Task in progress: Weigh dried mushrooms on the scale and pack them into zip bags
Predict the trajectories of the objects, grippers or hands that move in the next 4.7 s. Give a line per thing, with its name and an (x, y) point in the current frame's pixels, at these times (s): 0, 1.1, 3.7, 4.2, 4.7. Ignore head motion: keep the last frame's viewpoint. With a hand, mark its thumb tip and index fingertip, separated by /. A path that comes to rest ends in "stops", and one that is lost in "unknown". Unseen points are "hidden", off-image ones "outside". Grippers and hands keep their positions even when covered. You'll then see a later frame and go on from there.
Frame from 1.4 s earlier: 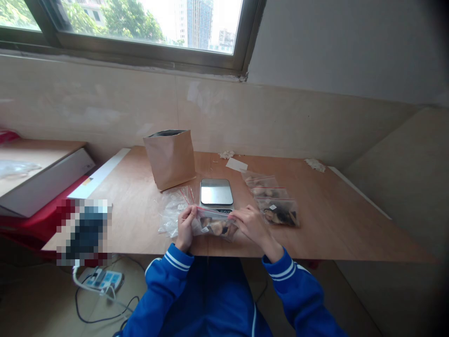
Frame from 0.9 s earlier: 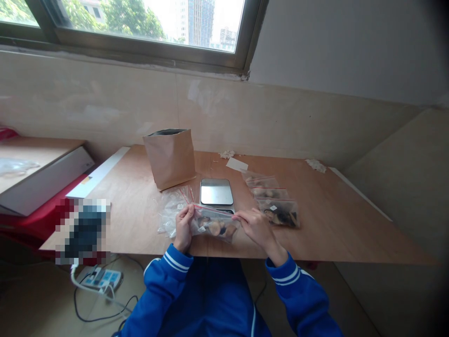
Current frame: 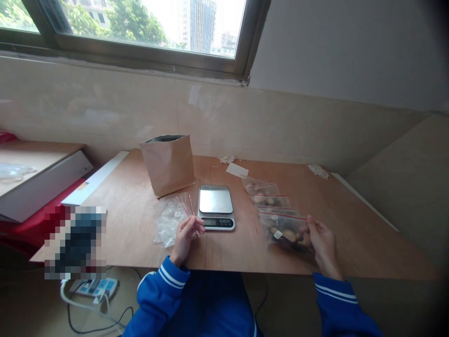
brown paper pouch with red label: (169, 166) (169, 166) (179, 188) stops
left hand: (195, 217)/(203, 224) (196, 217)/(202, 228) (179, 205)/(177, 204) (171, 200)/(168, 199) (170, 194)/(168, 193)
right hand: (307, 215)/(306, 223) (216, 164)/(211, 164) unknown

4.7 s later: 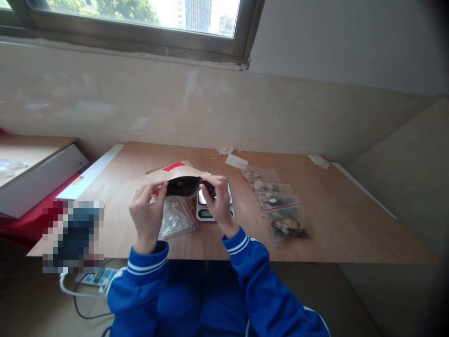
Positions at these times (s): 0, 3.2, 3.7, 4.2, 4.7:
handful of dried mushrooms: (209, 189) (219, 194) stops
left hand: (166, 186)/(164, 184) (172, 201)/(170, 199) (173, 199)/(171, 198) (177, 198)/(176, 198) (178, 198)/(177, 198)
right hand: (202, 186)/(199, 177) (171, 191)/(169, 180) (182, 199)/(181, 194) (193, 201)/(190, 203) (197, 198)/(197, 200)

